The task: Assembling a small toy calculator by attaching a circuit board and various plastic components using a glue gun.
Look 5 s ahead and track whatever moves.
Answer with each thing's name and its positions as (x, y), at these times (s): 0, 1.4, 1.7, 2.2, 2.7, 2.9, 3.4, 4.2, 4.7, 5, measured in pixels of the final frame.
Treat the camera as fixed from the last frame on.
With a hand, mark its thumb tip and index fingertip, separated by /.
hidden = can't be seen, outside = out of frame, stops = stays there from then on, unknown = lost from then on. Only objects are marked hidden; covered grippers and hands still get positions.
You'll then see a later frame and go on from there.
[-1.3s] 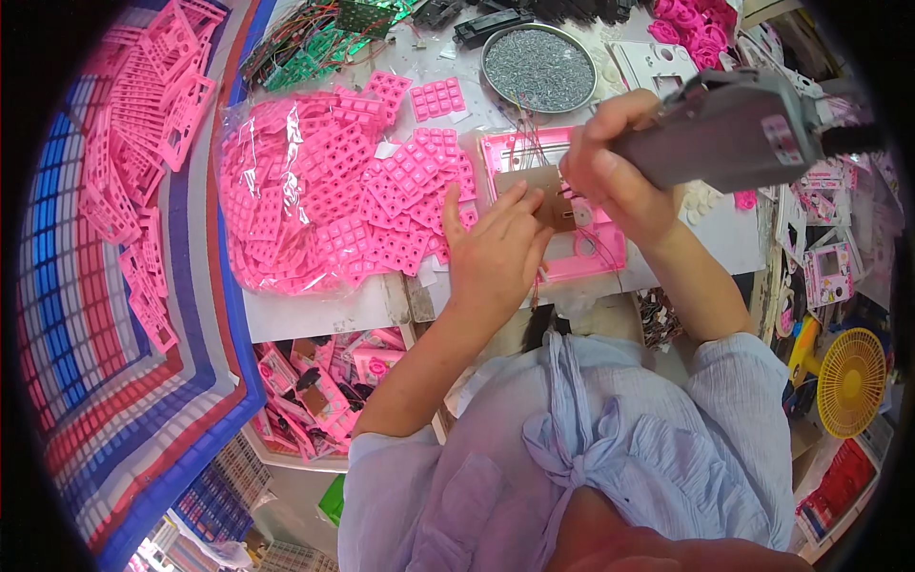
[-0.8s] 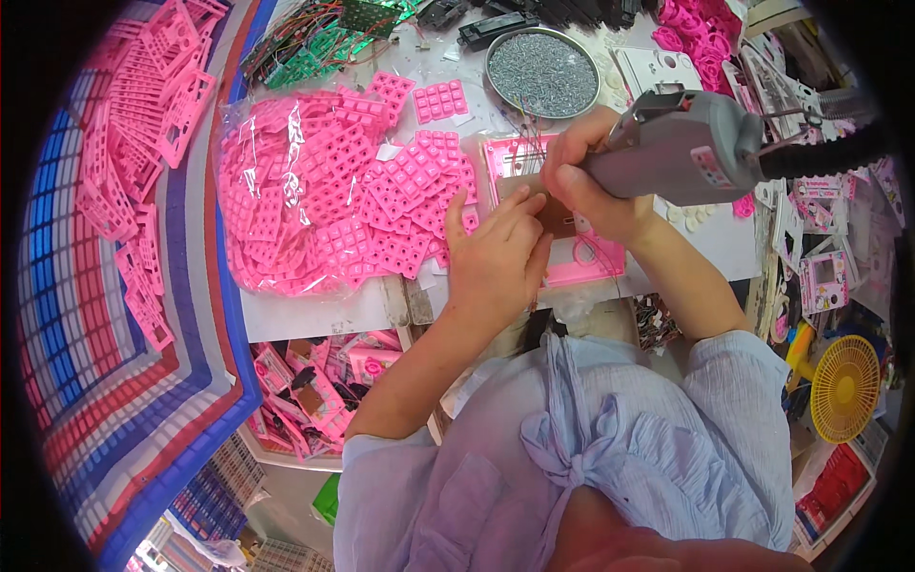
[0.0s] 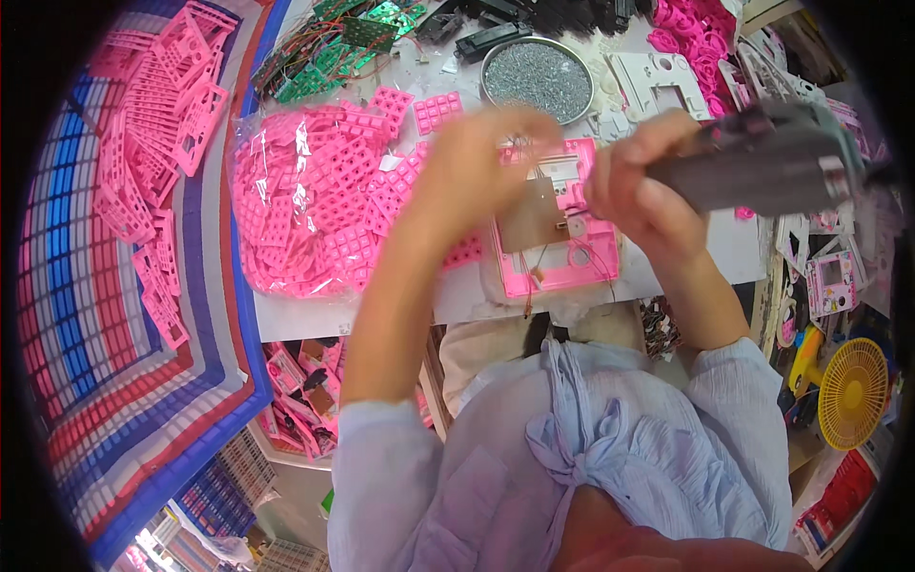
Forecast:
gray electric screwdriver: (751, 166) (649, 202) (648, 212) (654, 227) (650, 225) (649, 229) (663, 176) hidden hidden (709, 42)
left hand: (555, 149)/(550, 131) (499, 292)/(498, 281) (500, 305)/(498, 295) (505, 306)/(503, 290) (497, 303)/(493, 291) (496, 300)/(491, 289) (495, 293)/(492, 288) (500, 297)/(492, 292) (499, 288)/(501, 273) (499, 291)/(505, 270)
right hand: (641, 196)/(633, 149) (523, 243)/(531, 208) (526, 247)/(533, 213) (525, 258)/(530, 221) (524, 253)/(529, 219) (525, 259)/(531, 222) (552, 222)/(545, 183) (551, 248)/(528, 234) unknown

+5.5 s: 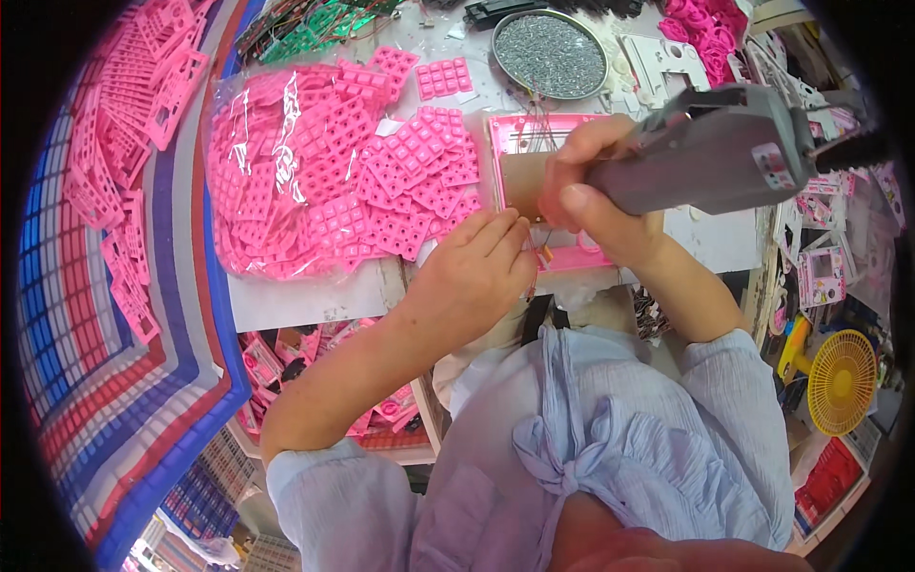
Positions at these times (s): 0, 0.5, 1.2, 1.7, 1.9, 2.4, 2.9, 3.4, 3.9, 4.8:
gray electric screwdriver: (703, 154) (695, 175) (765, 202) (755, 194) (707, 102) (746, 146) (651, 89) (643, 64) hidden hidden
left hand: (512, 275)/(516, 255) (514, 274)/(518, 255) (541, 253)/(538, 244) (539, 238)/(522, 226) (523, 237)/(497, 213) (525, 210)/(511, 205) (534, 296)/(507, 290) (476, 231)/(467, 218) (527, 243)/(529, 230) (528, 232)/(521, 217)
right hand: (557, 197)/(560, 147) (552, 208)/(557, 173) (633, 250)/(625, 166) (605, 222)/(608, 156) (560, 146)/(562, 99) (590, 176)/(587, 114) (503, 132)/(506, 99) (502, 132)/(501, 89) (585, 200)/(575, 123) (546, 207)/(543, 199)

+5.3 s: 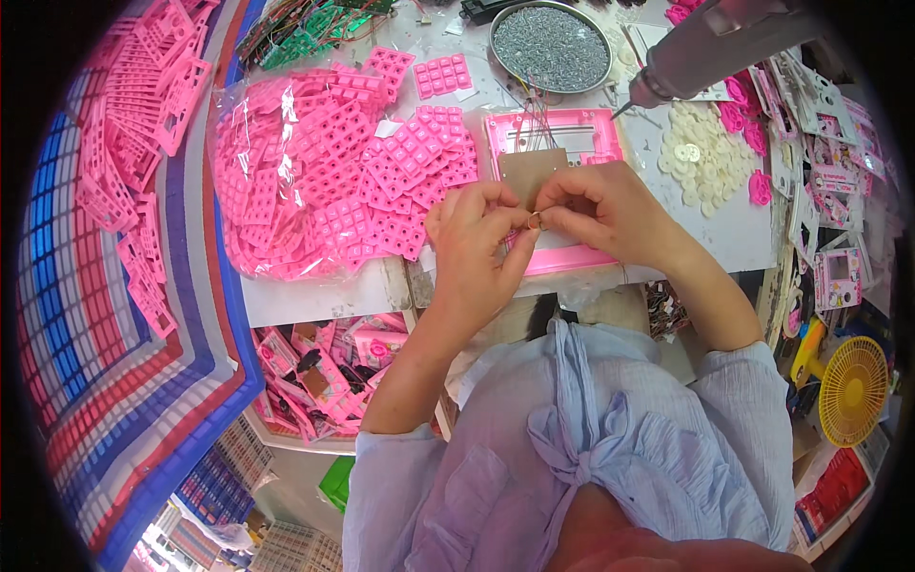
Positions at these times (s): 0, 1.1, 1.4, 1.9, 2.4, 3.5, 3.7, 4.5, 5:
left hand: (530, 236)/(524, 222) (530, 235)/(526, 226) (520, 242)/(519, 230) (529, 240)/(525, 230) (530, 235)/(527, 225) (531, 227)/(529, 209) (496, 192)/(480, 169) (503, 184)/(521, 207) (523, 241)/(522, 237)
right hand: (551, 219)/(550, 211) (553, 219)/(552, 210) (555, 216)/(551, 208) (551, 218)/(545, 200) (556, 237)/(555, 223) (564, 267)/(549, 249) (571, 270)/(548, 246) (582, 268)/(534, 234) (581, 254)/(547, 220)

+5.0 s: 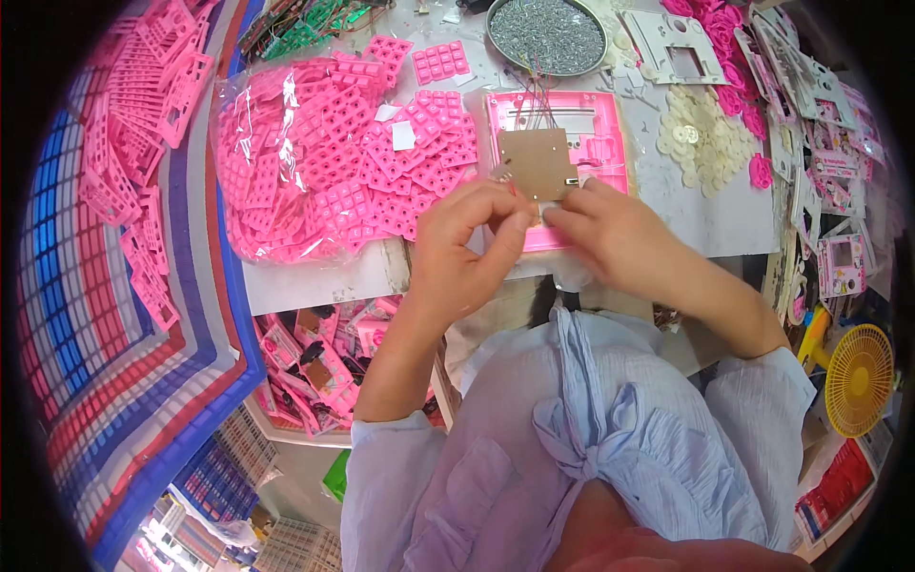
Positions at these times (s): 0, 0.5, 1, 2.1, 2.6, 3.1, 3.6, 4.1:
left hand: (522, 219)/(522, 215) (518, 222)/(509, 209) (516, 218)/(498, 198) (579, 269)/(598, 245) (528, 124)/(506, 103) (524, 118)/(498, 94) (513, 98)/(508, 75) (525, 95)/(539, 74)
right hand: (582, 233)/(547, 199) (598, 217)/(594, 198) (626, 241)/(627, 233) (628, 223)/(605, 192) (549, 126)/(553, 126) (543, 127)/(556, 124) (532, 195)/(528, 185) (564, 97)/(547, 72)

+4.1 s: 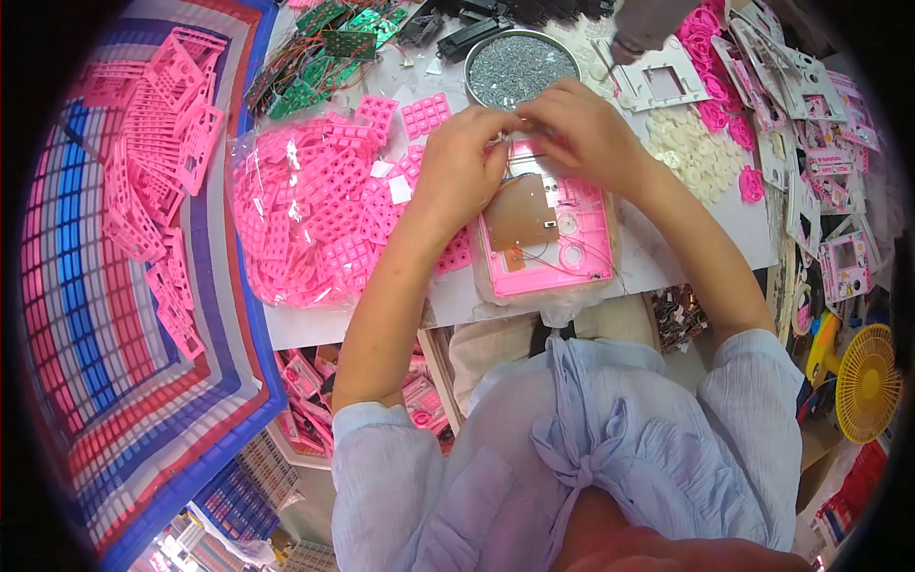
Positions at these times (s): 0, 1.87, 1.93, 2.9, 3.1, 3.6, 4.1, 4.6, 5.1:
left hand: (504, 142)/(516, 120) (535, 168)/(528, 156) (533, 167)/(526, 159) (537, 167)/(531, 162) (538, 175)/(531, 171) (539, 174)/(536, 153) (534, 153)/(513, 145) (506, 181)/(496, 182) (513, 162)/(500, 162)
right hand: (542, 139)/(523, 117) (573, 212)/(569, 196) (575, 212)/(568, 194) (567, 195)/(560, 183) (579, 209)/(560, 191) (575, 204)/(561, 196) (577, 206)/(562, 185) (585, 215)/(560, 199) (577, 209)/(560, 193)

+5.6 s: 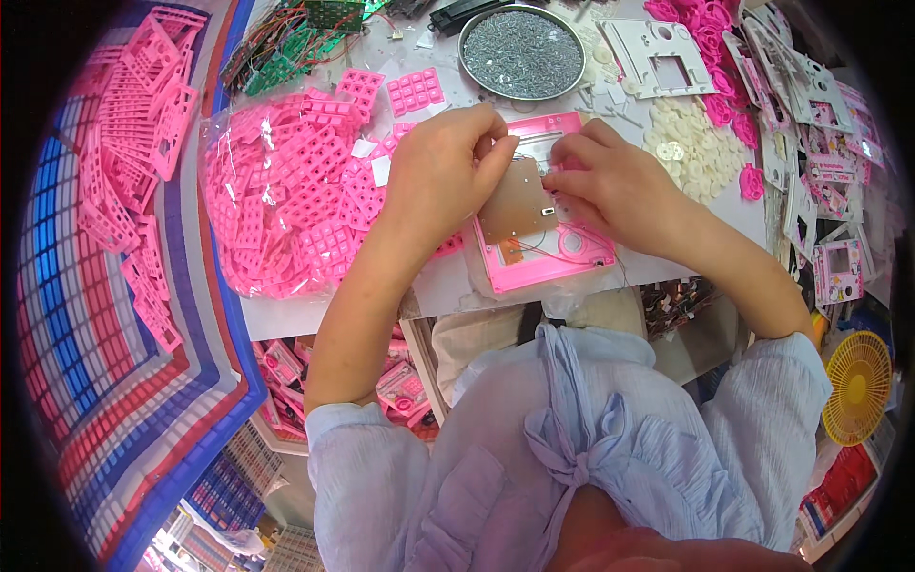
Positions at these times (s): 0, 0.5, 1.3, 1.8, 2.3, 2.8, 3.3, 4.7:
left hand: (512, 143)/(500, 138) (537, 125)/(521, 116) (508, 131)/(498, 117) (509, 161)/(497, 153) (503, 165)/(495, 161) (511, 172)/(507, 165) (510, 178)/(507, 174) (481, 173)/(477, 166)
right hand: (572, 199)/(557, 183) (577, 190)/(558, 173) (582, 144)/(572, 126) (520, 140)/(524, 133) (573, 185)/(552, 168) (560, 187)/(537, 154) (552, 187)/(517, 152) (567, 188)/(567, 112)

